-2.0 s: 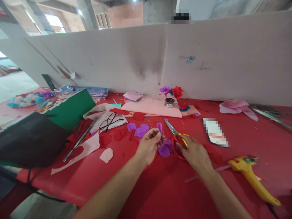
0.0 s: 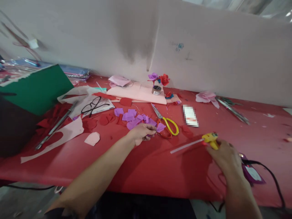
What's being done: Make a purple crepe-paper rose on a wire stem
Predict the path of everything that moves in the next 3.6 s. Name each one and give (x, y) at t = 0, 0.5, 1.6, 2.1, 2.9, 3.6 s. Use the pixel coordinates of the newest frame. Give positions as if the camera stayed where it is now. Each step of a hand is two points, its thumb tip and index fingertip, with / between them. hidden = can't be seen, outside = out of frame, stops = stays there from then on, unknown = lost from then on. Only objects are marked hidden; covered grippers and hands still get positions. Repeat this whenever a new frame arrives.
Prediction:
yellow hot glue gun: (211, 140) (220, 150) (177, 154) stops
purple crepe-paper petal: (161, 127) (158, 148) (155, 148) stops
left hand: (158, 133)/(156, 131) (151, 153)/(154, 148) (144, 160)/(151, 150) stops
right hand: (208, 145)/(216, 140) (207, 152)/(204, 160) (172, 159)/(176, 171) (172, 159)/(177, 172) (172, 157)/(177, 169) (172, 159)/(179, 172)

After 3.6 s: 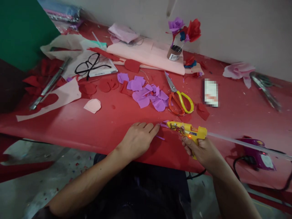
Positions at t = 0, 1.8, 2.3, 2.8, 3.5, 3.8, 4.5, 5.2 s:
yellow hot glue gun: (190, 132) hidden (220, 125) stops
purple crepe-paper petal: (164, 124) (166, 125) (166, 125) (165, 126) (176, 100) (179, 100) (181, 102) (182, 102)
wire stem with purple tip: (161, 138) (160, 138) (158, 133) (149, 119) (177, 100) (174, 101) (172, 103) (174, 104)
left hand: (151, 133)/(158, 125) (150, 134)/(159, 127) (151, 132)/(152, 126) (143, 122)/(148, 121) (174, 102)/(173, 97) (173, 105)/(172, 97) (176, 107)/(174, 106) (174, 107)/(172, 108)

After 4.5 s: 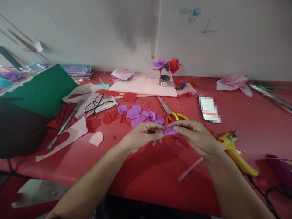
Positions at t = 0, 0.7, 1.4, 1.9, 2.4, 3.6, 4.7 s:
purple crepe-paper petal: (170, 131) (170, 132) (171, 125) (171, 123) (172, 121) (170, 120) (169, 121)
left hand: (167, 136)/(168, 132) (166, 135)/(166, 136) (166, 129)/(165, 133) (167, 129)/(164, 132) (164, 129)/(167, 131) (167, 129)/(168, 128) (169, 132)/(170, 131)
right hand: (172, 128)/(169, 126) (173, 130)/(169, 128) (167, 132)/(167, 126) (167, 130)/(166, 126) (167, 128)/(167, 126) (168, 128)/(167, 129) (170, 129)/(169, 130)

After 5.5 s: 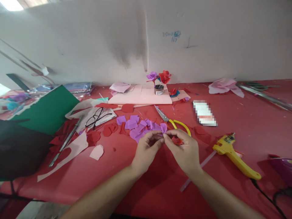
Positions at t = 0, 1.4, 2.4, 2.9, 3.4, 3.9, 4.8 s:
purple crepe-paper petal: (164, 128) (159, 129) (161, 129) (159, 130) (156, 130) (159, 129) (156, 135)
wire stem with purple tip: (163, 135) (159, 134) (160, 135) (159, 136) (155, 136) (157, 136) (156, 140)
left hand: (164, 139)/(164, 134) (160, 134)/(162, 136) (159, 137)/(163, 135) (161, 138)/(159, 136) (157, 136)/(155, 136) (156, 133)/(158, 134) (160, 141)/(157, 141)
right hand: (165, 136)/(165, 136) (164, 134)/(166, 133) (162, 135)/(163, 133) (161, 136)/(163, 133) (156, 140)/(156, 139) (157, 139)/(157, 139) (157, 144)/(158, 145)

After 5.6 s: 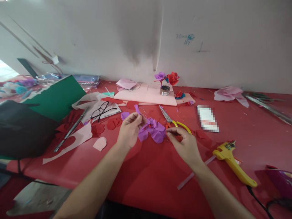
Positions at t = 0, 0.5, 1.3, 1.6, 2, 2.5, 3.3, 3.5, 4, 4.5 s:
purple crepe-paper petal: (137, 109) (135, 107) (134, 108) (141, 113) (141, 116) (149, 114) (147, 117) (149, 119) (148, 116) (147, 116)
wire stem with purple tip: (139, 114) (135, 112) (135, 113) (141, 118) (141, 120) (151, 118) (149, 121) stops
purple crepe-paper petal: hidden (151, 123) (149, 121) (157, 126) (160, 126) (166, 124) stops
left hand: (144, 117)/(141, 119) (138, 113)/(139, 114) (145, 118)/(144, 117) (157, 128)/(156, 125) (159, 128)/(156, 128) (169, 121)/(164, 123) (164, 125)/(164, 125) (164, 125)/(165, 125) (165, 126)/(164, 127) (164, 127)/(162, 127)
right hand: (168, 133)/(165, 132) (154, 126)/(157, 126) (152, 121)/(152, 123) (157, 129)/(159, 131) (160, 129)/(160, 132) (169, 126)/(168, 125) (165, 129)/(166, 125) (165, 128)/(165, 125) (168, 127)/(168, 127) (168, 128)/(167, 127)

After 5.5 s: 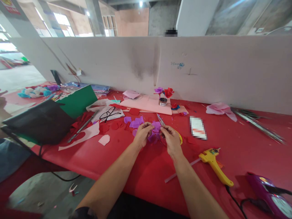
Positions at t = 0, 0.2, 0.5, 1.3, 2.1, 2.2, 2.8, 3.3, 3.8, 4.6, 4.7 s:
red and yellow handled scissors: (164, 125) (164, 125) (164, 125) (164, 125) (164, 126) (164, 123) (149, 134) (149, 135) (149, 135) (154, 130) (154, 130)
purple crepe-paper petal: (156, 126) (157, 125) (155, 125) (157, 126) (142, 118) (140, 117) (133, 115) (133, 115) (134, 116) (140, 114) (141, 114)
left hand: (155, 126)/(151, 127) (157, 126)/(154, 126) (156, 127)/(154, 127) (156, 126)/(155, 129) (142, 119)/(141, 121) (141, 118)/(139, 120) (134, 115)/(133, 118) (134, 116)/(133, 118) (134, 116)/(133, 118) (142, 117)/(140, 119) (142, 117)/(140, 119)
right hand: (161, 127)/(161, 127) (161, 128)/(161, 127) (159, 130)/(157, 129) (159, 128)/(159, 128) (164, 134)/(167, 125) (161, 132)/(164, 125) (151, 134)/(149, 140) (150, 136)/(146, 140) (151, 135)/(149, 142) (152, 140)/(156, 127) (152, 139)/(155, 128)

